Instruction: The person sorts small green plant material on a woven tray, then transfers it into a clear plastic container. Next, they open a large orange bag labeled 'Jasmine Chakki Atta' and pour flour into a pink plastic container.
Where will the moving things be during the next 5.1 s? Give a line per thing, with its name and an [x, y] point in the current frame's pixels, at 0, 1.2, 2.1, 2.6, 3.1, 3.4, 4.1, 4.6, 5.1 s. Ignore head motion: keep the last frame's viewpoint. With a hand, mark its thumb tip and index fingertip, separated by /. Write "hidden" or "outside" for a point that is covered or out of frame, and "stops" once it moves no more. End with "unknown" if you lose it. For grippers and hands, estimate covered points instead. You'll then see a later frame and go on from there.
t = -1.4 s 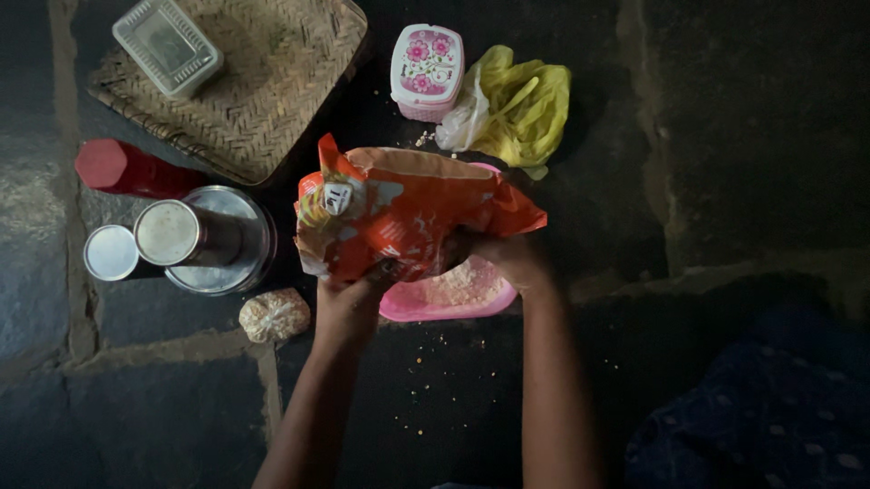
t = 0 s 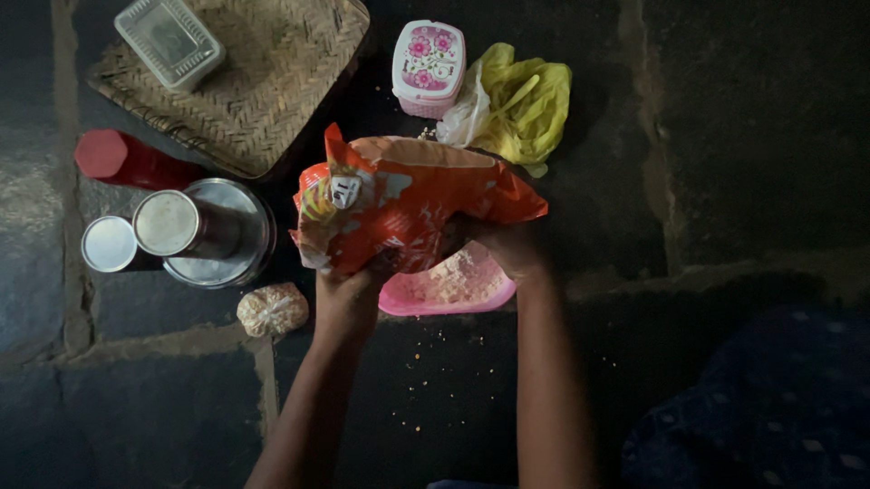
orange Jasmine Chakki Atta flour bag: [405, 202] [397, 199] [393, 208] [389, 204] [384, 206] [385, 204] [386, 199] [382, 207] [371, 205]
left hand: [394, 260]/[384, 225] [375, 260]/[369, 225] [374, 262]/[365, 228] [373, 259]/[367, 226] [365, 264]/[357, 227] [367, 258]/[364, 226] [358, 254]/[352, 210] [374, 255]/[367, 217] [364, 256]/[359, 215]
right hand: [455, 223]/[461, 186] [453, 239]/[459, 199] [448, 231]/[458, 190] [479, 200]/[492, 166] [494, 197]/[501, 173] [484, 199]/[499, 169] [488, 187]/[502, 173] [425, 226]/[433, 138] [419, 237]/[421, 159]

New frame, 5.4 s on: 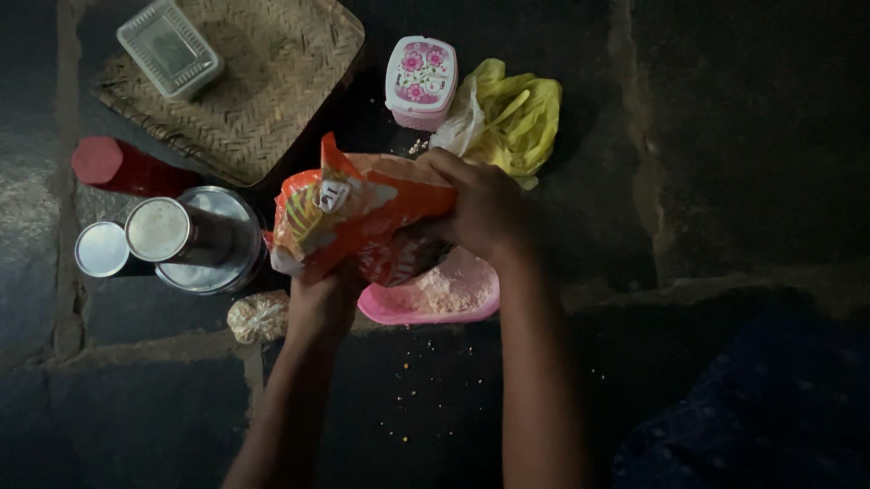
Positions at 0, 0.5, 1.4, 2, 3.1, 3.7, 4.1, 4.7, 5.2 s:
orange Jasmine Chakki Atta flour bag: [367, 216] [369, 219] [378, 217] [383, 214] [371, 200] [368, 196] [361, 199] [410, 218] [370, 197]
left hand: [359, 264]/[358, 219] [366, 268]/[361, 234] [382, 262]/[379, 230] [371, 253]/[372, 219] [357, 250]/[355, 213] [359, 255]/[352, 213] [350, 248]/[345, 215] [376, 263]/[374, 233] [348, 244]/[350, 225]
right hand: [409, 233]/[422, 175] [410, 232]/[424, 183] [422, 230]/[432, 176] [448, 224]/[473, 143] [466, 200]/[478, 158] [465, 196]/[487, 157] [463, 200]/[475, 164] [480, 235]/[485, 216] [449, 197]/[461, 177]

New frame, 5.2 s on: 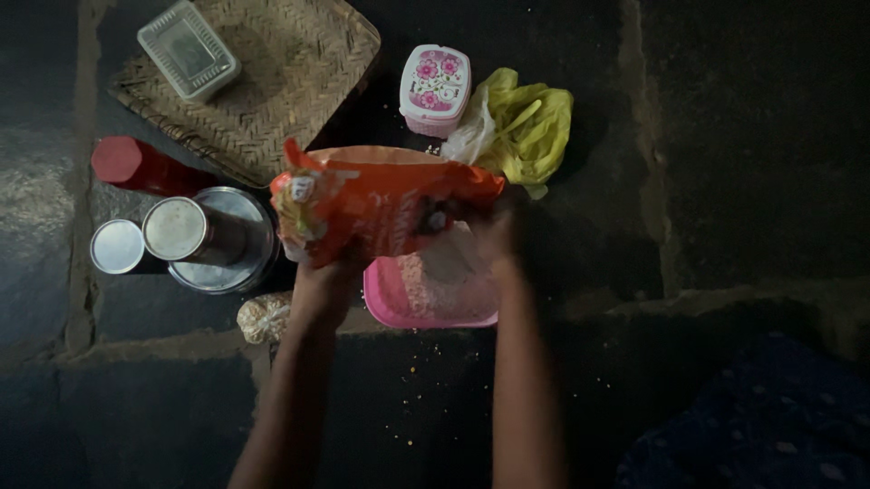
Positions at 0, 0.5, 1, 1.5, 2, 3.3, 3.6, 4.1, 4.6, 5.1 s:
orange Jasmine Chakki Atta flour bag: [381, 202] [405, 196] [409, 189] [406, 191] [402, 185] [404, 165] [408, 174] [412, 184] [404, 182] [405, 200]
left hand: [358, 248]/[360, 230] [384, 258]/[363, 221] [373, 246]/[347, 214] [379, 253]/[342, 212] [375, 246]/[334, 214] [386, 236]/[330, 201] [385, 235]/[352, 210] [381, 231]/[375, 215] [379, 224]/[378, 217] [372, 239]/[373, 232]
right hand: [458, 205]/[470, 186] [480, 231]/[495, 211] [485, 234]/[496, 225] [492, 228]/[497, 226] [477, 236]/[490, 212] [496, 210]/[511, 181] [499, 210]/[508, 186] [505, 207]/[506, 196] [499, 207]/[505, 190] [490, 216]/[499, 195]

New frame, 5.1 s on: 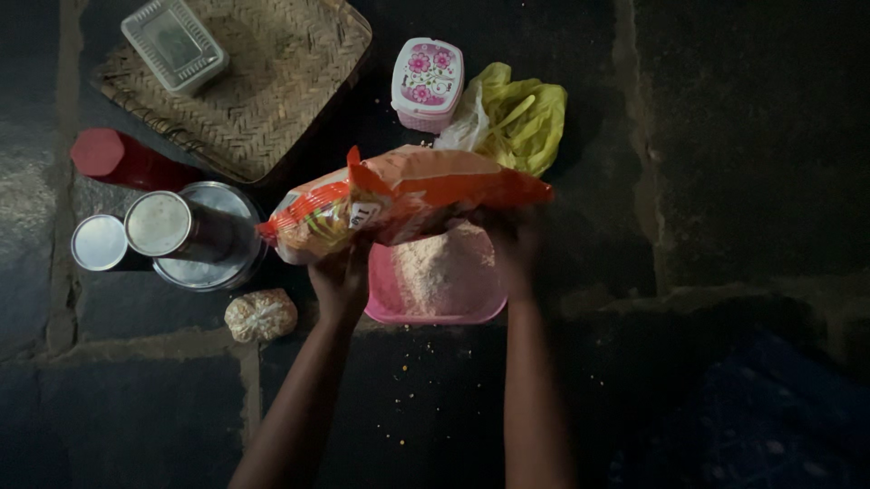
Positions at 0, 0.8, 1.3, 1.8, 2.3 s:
left hand: [365, 238]/[366, 231] [354, 254]/[340, 229] [334, 269]/[329, 242] [300, 254]/[301, 221] [289, 258]/[305, 225]
right hand: [484, 215]/[493, 193] [481, 223]/[494, 202] [491, 208]/[496, 187] [509, 194]/[506, 177] [512, 193]/[511, 175]

